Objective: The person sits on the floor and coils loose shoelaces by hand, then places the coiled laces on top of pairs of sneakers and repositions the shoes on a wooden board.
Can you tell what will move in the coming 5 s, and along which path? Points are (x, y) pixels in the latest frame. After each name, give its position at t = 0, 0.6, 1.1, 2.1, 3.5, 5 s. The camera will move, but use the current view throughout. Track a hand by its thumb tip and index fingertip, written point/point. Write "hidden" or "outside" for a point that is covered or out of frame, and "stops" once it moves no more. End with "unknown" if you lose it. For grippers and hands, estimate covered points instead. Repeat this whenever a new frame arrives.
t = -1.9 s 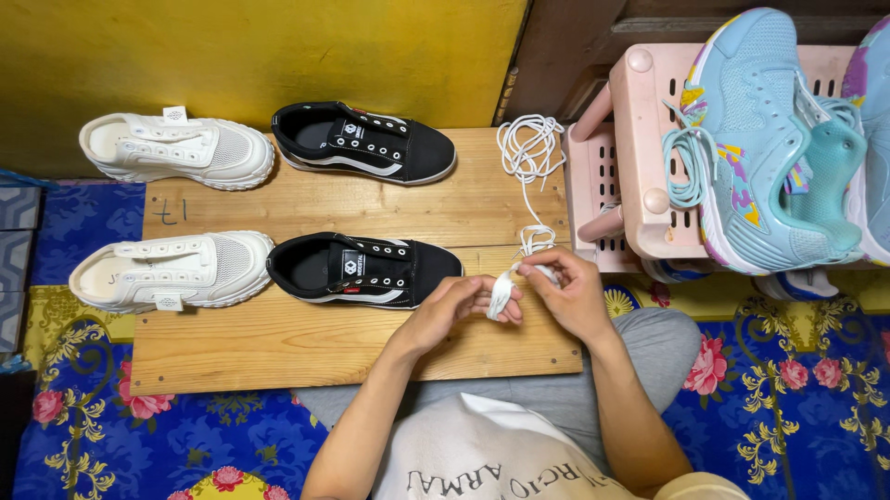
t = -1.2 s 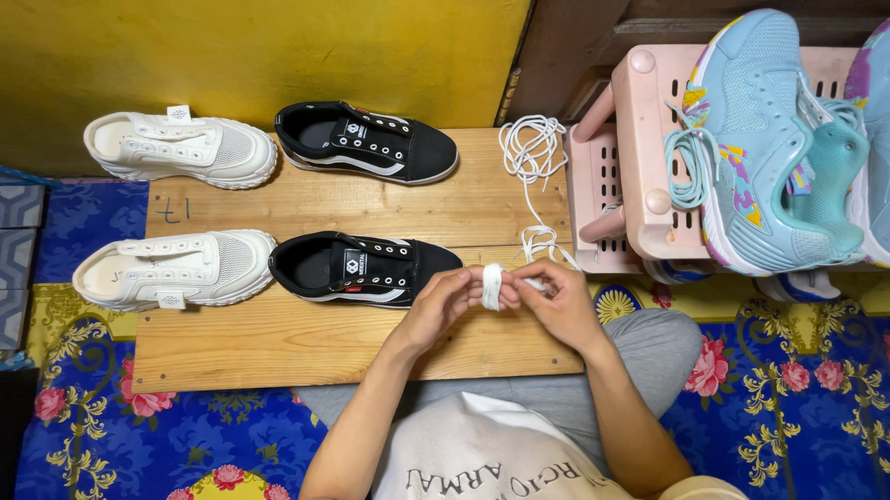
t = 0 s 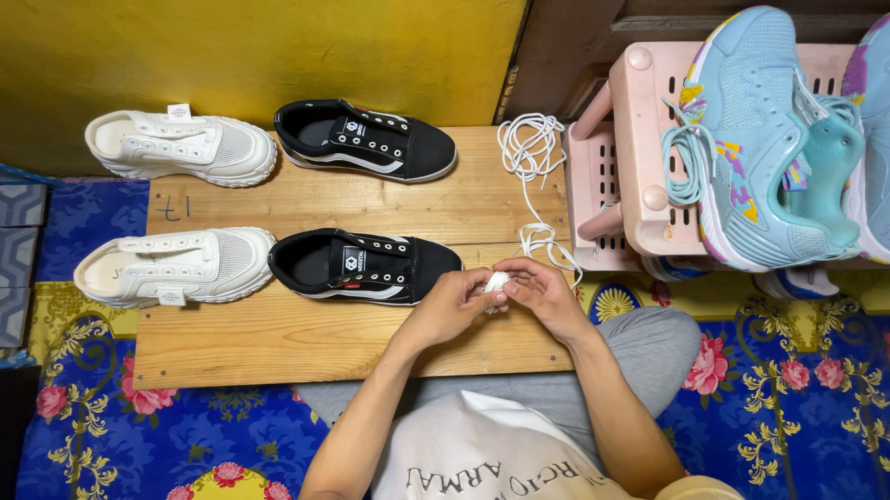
white shoelace: (496, 282) (460, 238) (387, 198) (378, 196) stops
white shoelace: (545, 246) (545, 246) (545, 246) (531, 262) (498, 262) (527, 268)
left hand: (504, 294)/(506, 293) (461, 233)/(450, 212) (394, 191)/(391, 175) (501, 254)/(503, 227) (466, 255)/(467, 244) (476, 256)/(480, 279)
right hand: (506, 286)/(496, 270) (469, 228)/(471, 224) (384, 187)/(399, 194) (531, 232)/(530, 218) (550, 261)/(560, 237) (575, 243)/(577, 231)

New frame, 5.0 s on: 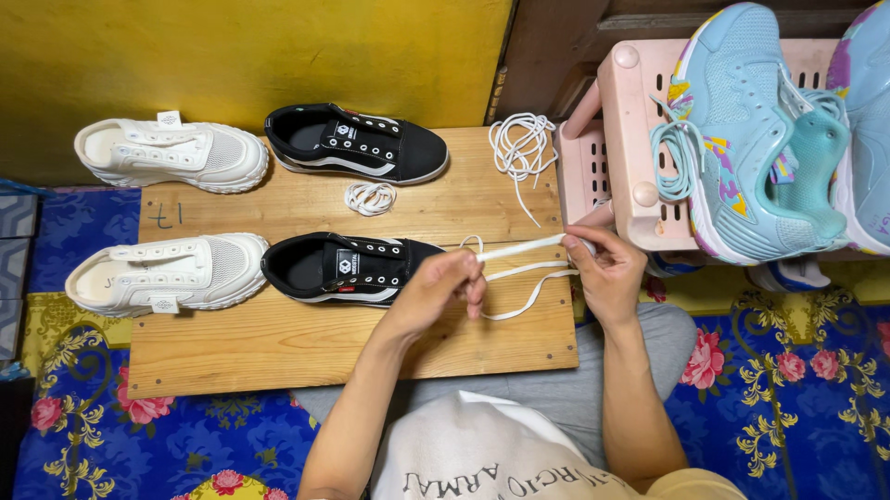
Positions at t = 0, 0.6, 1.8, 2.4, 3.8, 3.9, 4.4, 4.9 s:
white shoelace: (517, 267) (502, 283) (486, 266) (497, 286) (477, 261) (488, 266) (497, 282) (483, 297)
left hand: (470, 256)/(474, 280) (500, 275)/(513, 279) (471, 257)/(499, 253) (488, 274)/(509, 292) (468, 262)/(494, 253) (480, 271)/(501, 263) (489, 282)/(495, 284) (474, 292)/(487, 300)
right hand: (568, 241)/(570, 229) (520, 269)/(519, 257) (500, 302)/(496, 291) (515, 276)/(513, 266) (495, 307)/(494, 297) (494, 313)/(491, 300) (500, 293)/(508, 281) (489, 298)/(495, 291)

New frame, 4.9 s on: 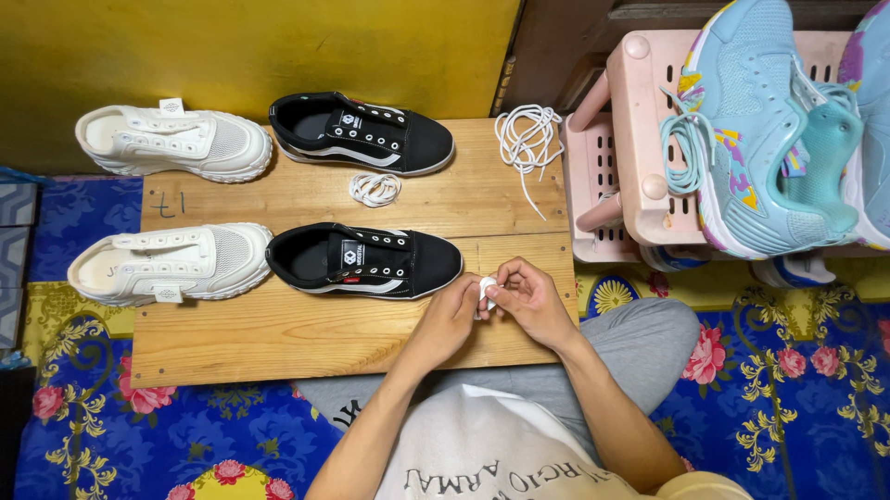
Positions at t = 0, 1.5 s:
white shoelace: (487, 290) (366, 332)
left hand: (477, 285)/(490, 293) (475, 269)/(468, 239)
right hand: (491, 291)/(498, 285) (508, 251)/(519, 227)

